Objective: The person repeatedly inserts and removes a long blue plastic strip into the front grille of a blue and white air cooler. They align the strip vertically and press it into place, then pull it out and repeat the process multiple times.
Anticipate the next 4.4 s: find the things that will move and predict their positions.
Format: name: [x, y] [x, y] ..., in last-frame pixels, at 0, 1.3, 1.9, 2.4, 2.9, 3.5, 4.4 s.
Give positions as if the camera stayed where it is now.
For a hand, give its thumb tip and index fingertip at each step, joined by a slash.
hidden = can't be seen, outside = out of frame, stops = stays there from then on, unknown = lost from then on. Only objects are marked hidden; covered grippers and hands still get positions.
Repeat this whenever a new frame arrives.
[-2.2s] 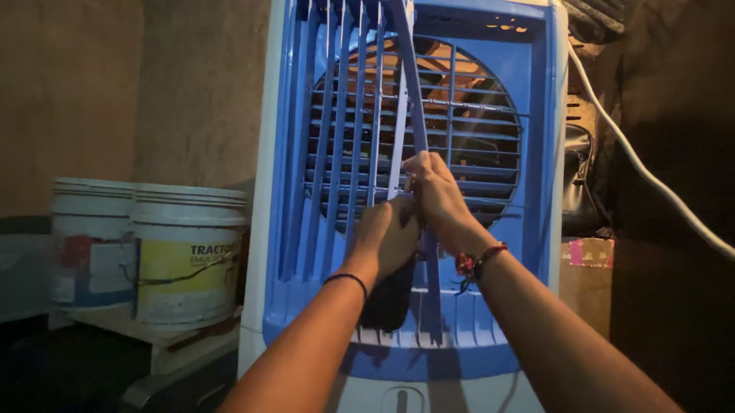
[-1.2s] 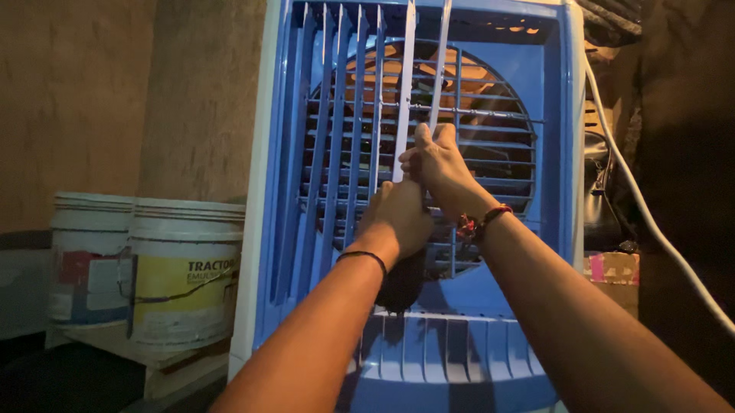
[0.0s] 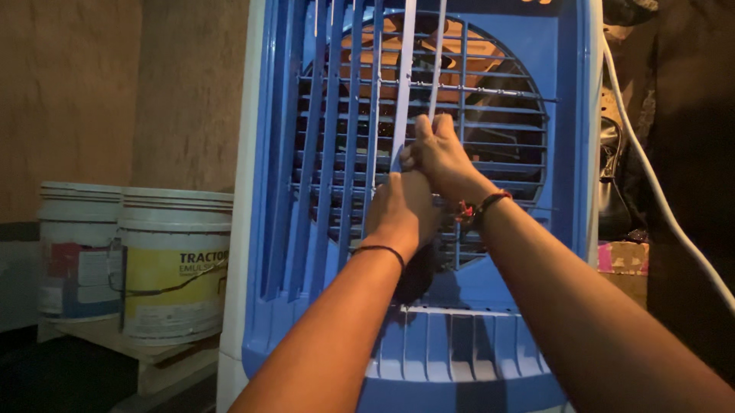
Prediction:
long blue plastic louver slat: [431, 132] [415, 133] [419, 133] [417, 130] [411, 132] [421, 136] [428, 169]
black cloth: [417, 271] [403, 278] [409, 276] [408, 278] [409, 276] [420, 283] [376, 304]
left hand: [437, 208]/[424, 195] [411, 204]/[403, 200] [405, 193]/[407, 191] [411, 190]/[415, 182] [407, 189]/[413, 180] [408, 192]/[409, 194] [381, 230]/[371, 231]
right hand: [417, 114]/[420, 127] [429, 194]/[422, 194] [422, 182]/[414, 189] [406, 175]/[418, 200] [404, 176]/[423, 195] [407, 181]/[420, 193] [391, 230]/[397, 218]

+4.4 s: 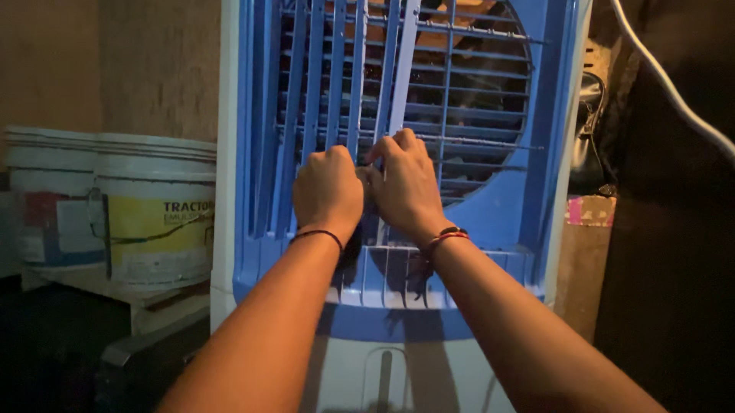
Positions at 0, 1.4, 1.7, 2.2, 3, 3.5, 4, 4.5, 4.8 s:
long blue plastic louver slat: [400, 98] [359, 105] stops
long blue plastic louver slat: hidden hidden hidden outside outside outside outside [343, 373] [343, 346]
black cloth: [351, 243] [319, 372] [315, 400] outside outside outside outside outside [296, 394]
left hand: [356, 170]/[346, 171] [340, 295]/[333, 303] [335, 334]/[335, 334] outside/[336, 402] outside outside outside [343, 388]/[339, 363] [347, 359]/[324, 335]
right hand: [366, 170]/[372, 157] [355, 298]/[350, 290] [356, 336]/[356, 329] outside/[351, 392] outside outside outside [351, 382]/[363, 375] [358, 358]/[369, 354]

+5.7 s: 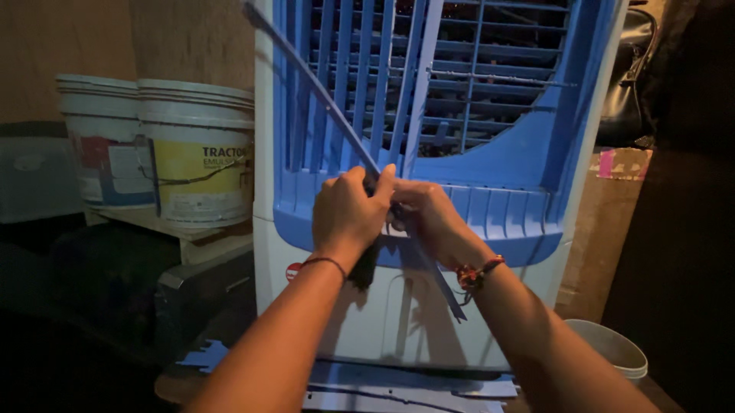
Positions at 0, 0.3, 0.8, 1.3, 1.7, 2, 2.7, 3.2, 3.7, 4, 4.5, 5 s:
long blue plastic louver slat: [370, 170] [382, 138] [404, 81] [394, 53] [398, 42] [405, 31] [409, 21] [407, 10] [423, 11] [422, 19] [429, 5] [430, 2]
black cloth: [365, 264] [383, 246] [403, 197] [400, 172] [404, 159] [411, 150] [407, 147] [408, 150] [407, 163] [397, 170] [402, 169] [403, 171]
left hand: [392, 168]/[373, 188] [394, 143]/[388, 160] [411, 76]/[403, 98] [400, 41]/[398, 67] [401, 22]/[398, 45] [404, 28]/[401, 35] [409, 31]/[403, 29] [405, 32]/[402, 34] [421, 75]/[419, 74] [420, 83]/[415, 81] [427, 88]/[413, 88] [430, 85]/[416, 86]
right hand: [386, 185]/[374, 193] [405, 171]/[382, 161] [410, 130]/[403, 101] [410, 129]/[404, 98] [412, 116]/[407, 88] [410, 106]/[407, 84] [412, 103]/[404, 77] [417, 103]/[410, 78] [418, 113]/[420, 85] [427, 118]/[423, 84] [448, 94]/[452, 58] [452, 81]/[442, 74]

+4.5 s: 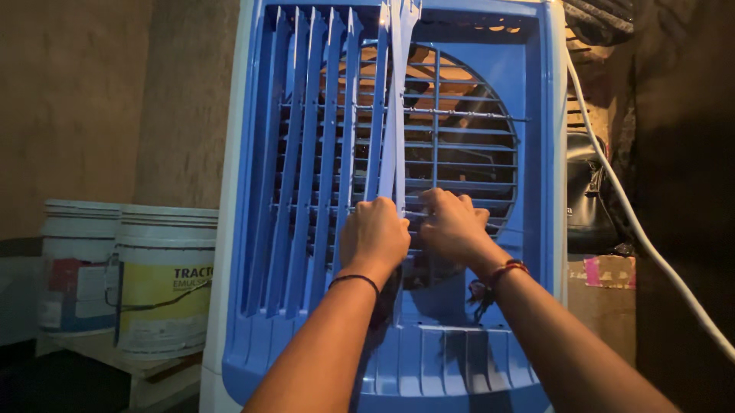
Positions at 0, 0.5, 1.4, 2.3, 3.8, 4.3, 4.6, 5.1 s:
long blue plastic louver slat: [401, 161] [402, 159] [406, 162] [405, 159] [411, 161] [416, 158] stops
black cloth: [386, 296] [387, 298] [393, 303] [396, 297] [380, 310] [347, 306] [353, 309] [402, 322]
left hand: [404, 221]/[392, 221] [406, 219]/[394, 219] [411, 220]/[400, 220] [401, 213]/[400, 213] [376, 223]/[372, 223] [379, 230]/[376, 227] [384, 234]/[376, 231] [390, 231]/[376, 233]
right hand: [423, 225]/[423, 195] [426, 214]/[416, 208] [425, 212]/[418, 208] [394, 192]/[414, 218] [404, 209]/[426, 178] [409, 219]/[403, 194] [404, 220]/[407, 195] [391, 233]/[407, 203]

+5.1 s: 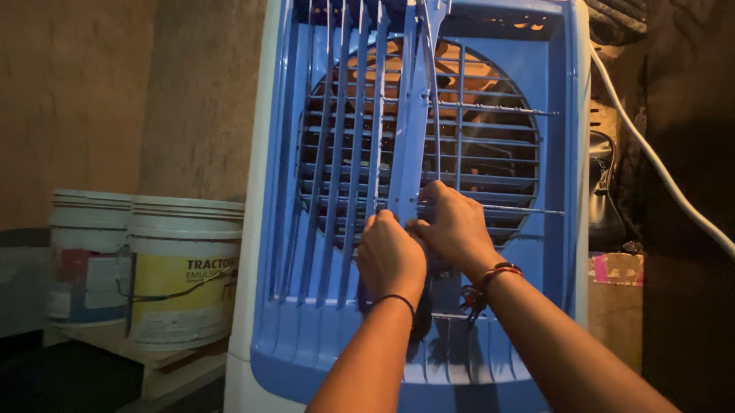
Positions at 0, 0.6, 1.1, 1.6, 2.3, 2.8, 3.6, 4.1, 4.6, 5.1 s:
long blue plastic louver slat: [438, 155] [442, 158] [441, 155] [444, 157] [439, 165] [438, 273] stops
black cloth: [419, 312] [397, 312] [391, 319] [391, 324] [385, 325] [371, 334] [356, 406] outside hidden hidden
left hand: [409, 223]/[395, 224] [403, 229]/[396, 226] [398, 227]/[394, 226] [392, 245]/[390, 235] [389, 241]/[384, 236] [378, 249]/[373, 249] [371, 348]/[373, 328] [359, 407]/[368, 388] outside outside
right hand: [409, 225]/[426, 195] [404, 217]/[420, 209] [399, 217]/[424, 221] [410, 213]/[428, 211] [410, 223]/[420, 201] [392, 258]/[384, 245] [383, 350]/[380, 330] [375, 404]/[379, 375] outside outside

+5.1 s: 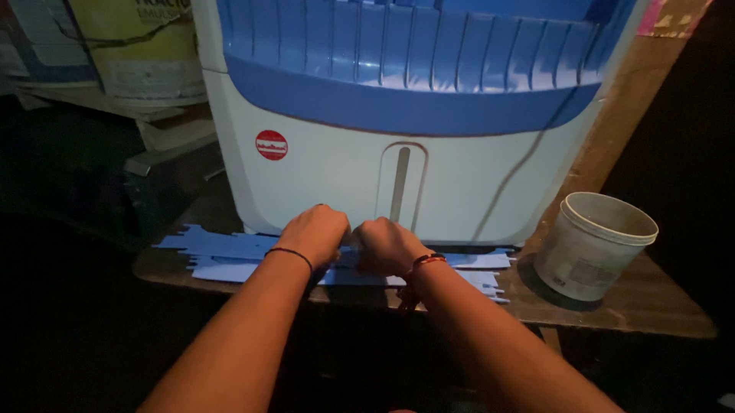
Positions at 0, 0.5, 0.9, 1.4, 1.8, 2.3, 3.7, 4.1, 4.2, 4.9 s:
long blue plastic louver slat: [342, 257] [345, 260] [345, 256] [346, 238] [355, 200] [330, 104] hidden hidden hidden hidden
black cloth: hidden hidden hidden [312, 275] [312, 240] [207, 177] outside outside outside outside
left hand: [330, 254]/[341, 239] [330, 260]/[337, 247] [326, 256]/[335, 249] [322, 227]/[331, 224] [342, 181]/[316, 160] [298, 58]/[284, 56] unknown
right hand: [364, 263]/[360, 250] [362, 262]/[353, 254] [367, 254]/[366, 255] [373, 238]/[374, 235] [381, 207]/[386, 203] [342, 106]/[368, 116] outside outside outside unknown

